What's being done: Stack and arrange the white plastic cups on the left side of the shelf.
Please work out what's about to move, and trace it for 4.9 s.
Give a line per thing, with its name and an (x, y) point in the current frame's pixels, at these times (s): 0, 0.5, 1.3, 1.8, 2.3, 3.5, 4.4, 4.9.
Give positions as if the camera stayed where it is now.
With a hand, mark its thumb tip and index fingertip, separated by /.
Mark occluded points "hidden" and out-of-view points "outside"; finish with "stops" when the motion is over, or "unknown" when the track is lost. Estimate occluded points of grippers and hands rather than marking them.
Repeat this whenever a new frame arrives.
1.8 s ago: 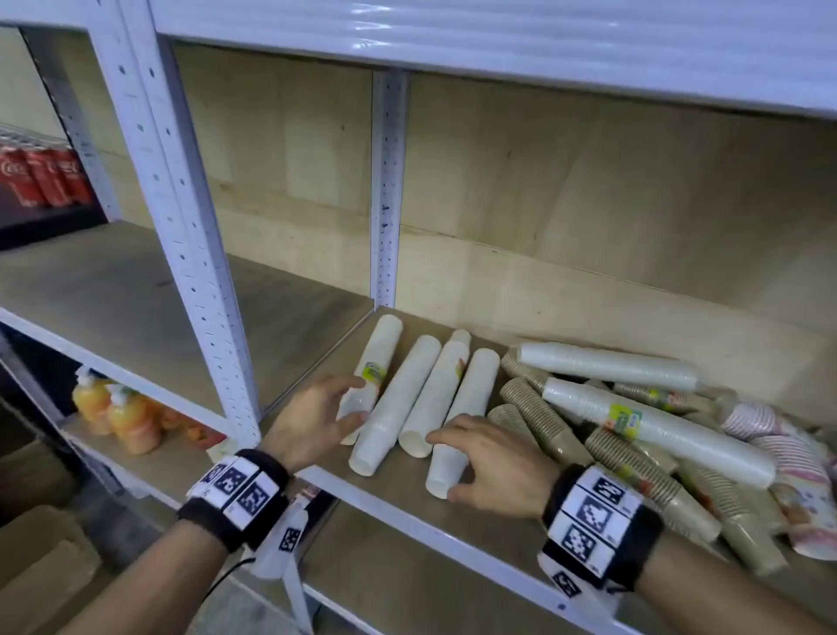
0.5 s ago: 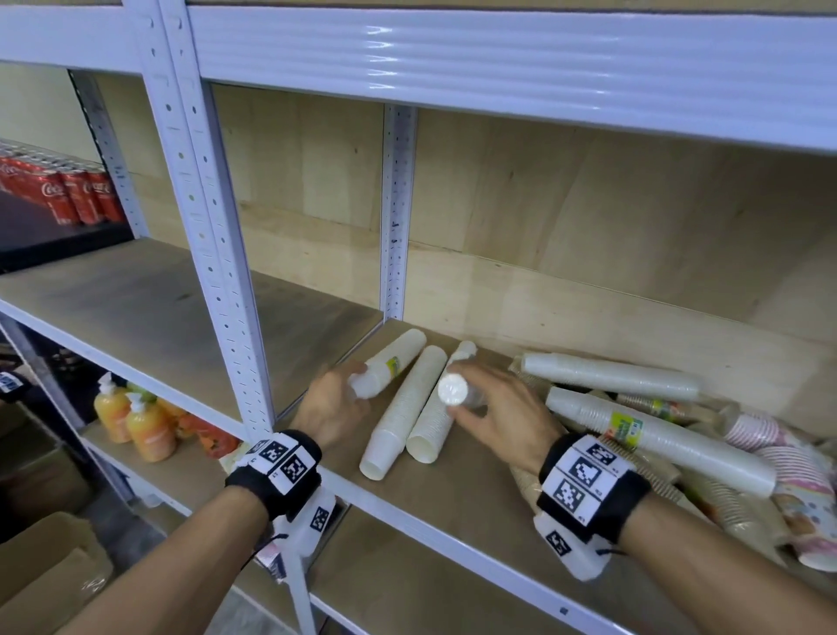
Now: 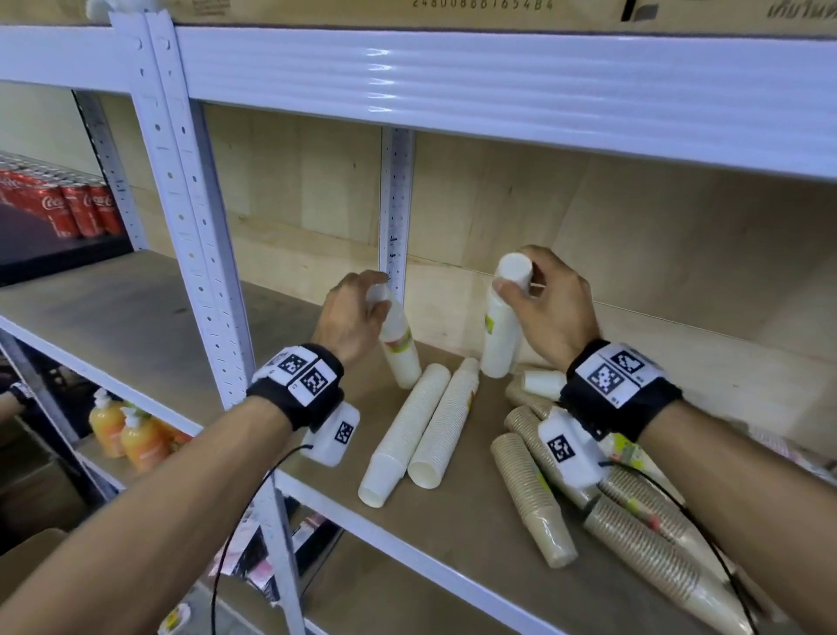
stack of white plastic cups: (396, 340) (373, 285) (373, 278) (377, 278) (376, 279) (388, 347) stops
stack of white plastic cups: (504, 318) (438, 288) (414, 312) (414, 312) (412, 314) (415, 321) stops
stack of white plastic cups: (634, 452) (634, 452) (634, 452) (634, 452) (634, 452) (634, 452) (609, 454) (617, 449)
left hand: (383, 299)/(385, 275) (378, 243)/(386, 227) (397, 252)/(400, 239) (398, 254)/(405, 244) (396, 259)/(403, 247) (406, 280)/(407, 256) (409, 469)/(388, 427) (399, 477)/(390, 415)
right hand: (499, 278)/(511, 258) (444, 233)/(455, 225) (411, 257)/(424, 244) (411, 257)/(415, 242) (411, 262)/(417, 251) (489, 329)/(496, 288) (576, 454)/(577, 420) (587, 450)/(579, 409)

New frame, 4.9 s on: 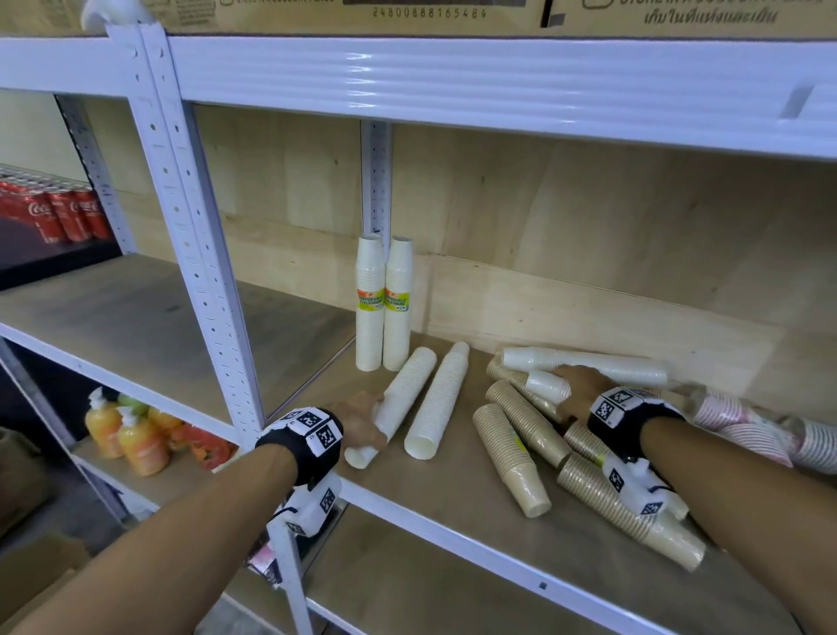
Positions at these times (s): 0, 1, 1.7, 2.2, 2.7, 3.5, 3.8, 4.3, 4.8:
stack of white plastic cups: (394, 406) (378, 323) (367, 329) (367, 327) (363, 324) (348, 313) (349, 313) (379, 282) (379, 282)
stack of white plastic cups: (573, 397) (437, 282) (397, 326) (397, 325) (394, 321) (374, 305) (373, 304) (404, 290) (404, 290)
left hand: (388, 446)/(379, 393) (388, 270)/(384, 249) (385, 268)/(382, 249) (382, 267)/(372, 266) (381, 268)/(374, 270) (370, 261)/(362, 262) (370, 258)/(362, 243) (393, 213)/(388, 199) (465, 294)/(461, 277)
right hand: (561, 415)/(553, 380) (410, 237)/(435, 225) (389, 296)/(409, 275) (393, 277)/(405, 263) (391, 276)/(401, 262) (377, 272)/(389, 257) (377, 274)/(391, 258) (402, 251)/(420, 227) (494, 301)/(506, 277)

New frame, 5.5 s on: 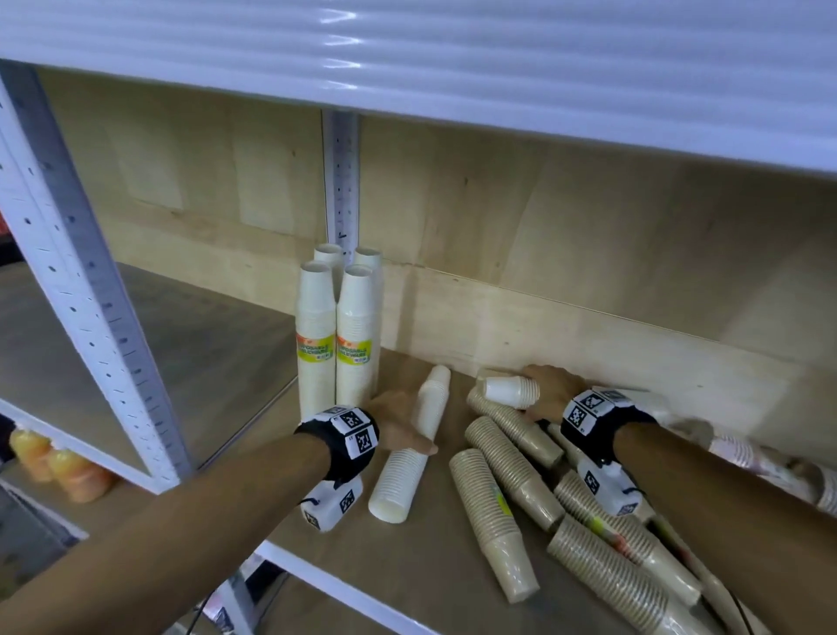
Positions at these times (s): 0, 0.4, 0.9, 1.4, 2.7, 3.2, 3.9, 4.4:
stack of white plastic cups: (412, 443) (414, 443) (428, 421) (427, 368) (406, 400) (402, 418) (405, 407) (403, 408)
stack of white plastic cups: (562, 399) (569, 400) (576, 397) (553, 349) (449, 414) (450, 424) stops
left hand: (440, 448)/(413, 407) (437, 450)/(412, 408) (445, 443)/(424, 402) (435, 399)/(416, 353) (423, 393)/(403, 349) (443, 309)/(425, 303) (436, 302)/(429, 280) (430, 299)/(432, 285)
right hand: (521, 418)/(519, 385) (532, 415)/(517, 378) (541, 406)/(535, 369) (505, 308)/(528, 277) (437, 347)/(457, 322) (443, 299)/(464, 298) (444, 305)/(462, 301) (451, 308)/(458, 300)

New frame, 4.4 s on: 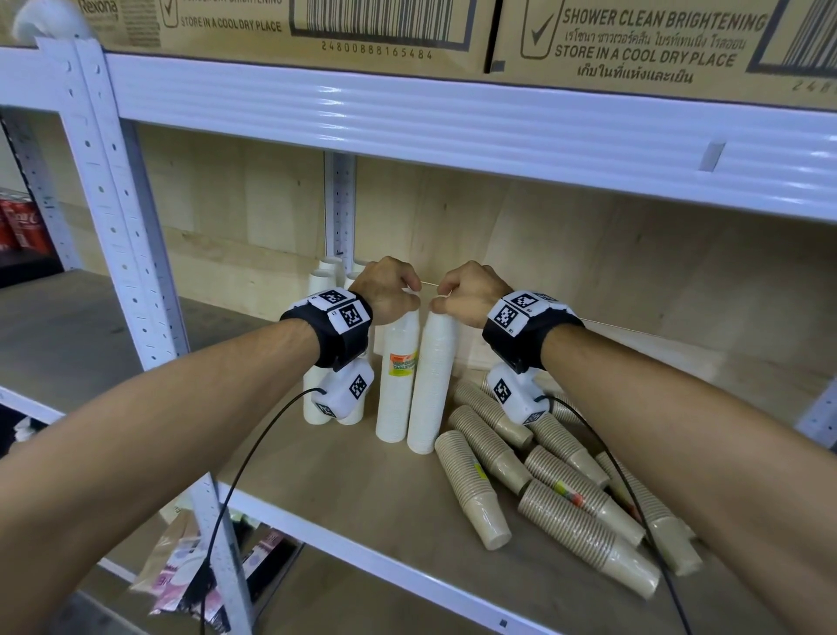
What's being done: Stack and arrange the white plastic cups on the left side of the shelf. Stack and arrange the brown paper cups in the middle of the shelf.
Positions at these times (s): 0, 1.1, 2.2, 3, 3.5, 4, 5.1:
stack of white plastic cups: (398, 368) (399, 367) (398, 367) (305, 372) (286, 374) (292, 354) (292, 354)
stack of white plastic cups: (432, 374) (432, 373) (428, 372) (330, 384) (300, 380) (310, 379) (310, 379)
left hand: (416, 297)/(418, 287) (419, 301)/(426, 294) (418, 303)/(422, 289) (326, 301)/(334, 289) (309, 303)/(317, 289) (356, 268)/(357, 250) (495, 519)/(520, 494)
right hand: (434, 303)/(440, 298) (435, 306)/(448, 296) (432, 305)/(435, 295) (348, 303)/(354, 295) (325, 301)/(330, 289) (362, 285)/(373, 269) (594, 531)/(603, 507)

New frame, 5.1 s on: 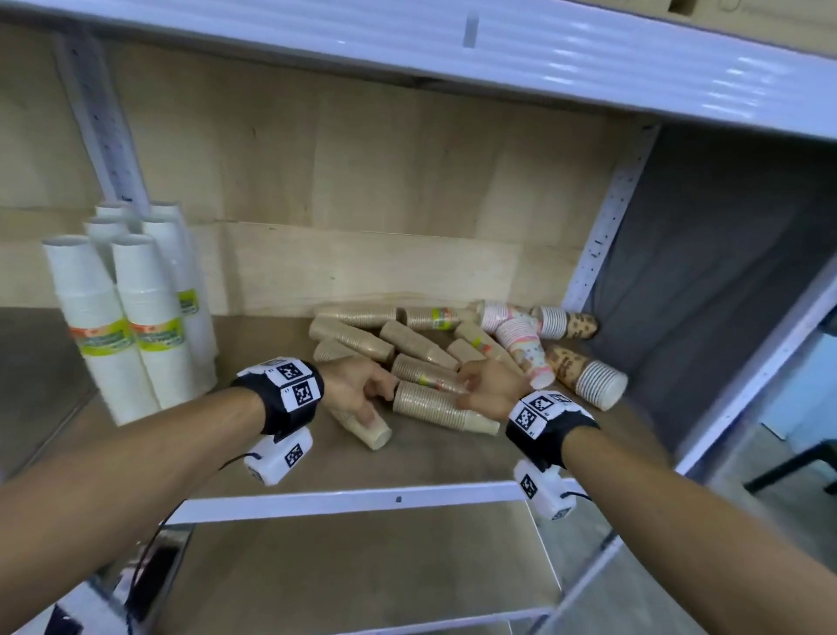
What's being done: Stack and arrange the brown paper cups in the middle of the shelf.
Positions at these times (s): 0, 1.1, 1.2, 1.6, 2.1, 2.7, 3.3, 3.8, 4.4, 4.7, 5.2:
stack of brown paper cups: (358, 418) (361, 389) (352, 379) (337, 374) (275, 342) (257, 358) stops
stack of brown paper cups: (442, 410) (443, 399) (444, 393) (425, 384) (334, 341) (292, 347) stops
left hand: (374, 423)/(392, 396) (371, 410)/(382, 387) (372, 388)/(382, 369) (349, 345)/(359, 322) (279, 303)/(290, 282) (249, 328)/(256, 311) (261, 301)/(258, 297) (265, 310)/(261, 301) (258, 311)/(252, 300) (266, 309)/(254, 294) (261, 312)/(258, 303)
right hand: (452, 402)/(457, 383) (474, 414)/(476, 386) (472, 397)/(474, 371) (426, 354)/(427, 328) (337, 320)/(341, 298) (288, 331)/(299, 309) (276, 313)/(286, 298) (279, 318)/(288, 303) (281, 320)/(290, 311) stops

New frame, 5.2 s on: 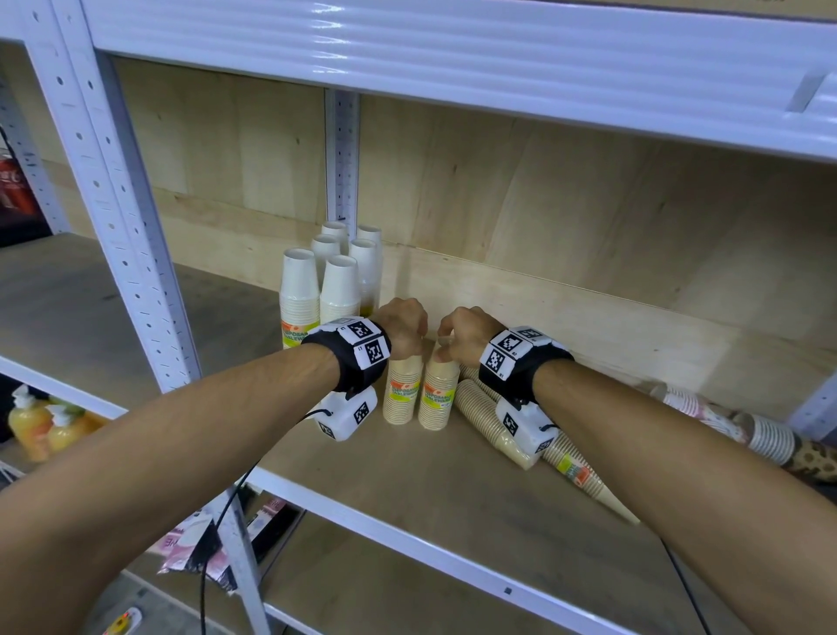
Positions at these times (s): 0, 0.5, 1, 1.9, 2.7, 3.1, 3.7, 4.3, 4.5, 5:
stack of brown paper cups: (403, 385) (406, 381) (418, 343) (412, 348) (411, 331) stops
stack of brown paper cups: (438, 388) (440, 385) (444, 341) (439, 332) (446, 334) stops
stack of brown paper cups: (493, 424) (493, 424) (493, 424) (493, 424) (493, 424) (506, 434) (504, 433) (499, 403) (501, 409) (512, 408)
stack of brown paper cups: (585, 477) (585, 477) (585, 477) (585, 477) (585, 477) (577, 461) (580, 464) (575, 439) (565, 431) (560, 436)
left hand: (421, 341)/(420, 331) (420, 333)/(420, 318) (423, 286)/(425, 279) (432, 291)/(429, 277) (511, 413)/(524, 390) (522, 455)/(523, 429) (508, 452)/(520, 428) (527, 412)/(520, 389) (528, 399)/(514, 378) (533, 394)/(531, 368)
right hand: (436, 354)/(446, 343) (436, 351)/(444, 337) (443, 322)/(448, 316) (445, 300)/(449, 293) (557, 396)/(573, 400) (582, 469)/(603, 454) (592, 495)/(606, 455) (584, 437)/(596, 417) (571, 419)/(577, 398) (554, 399)/(565, 383)

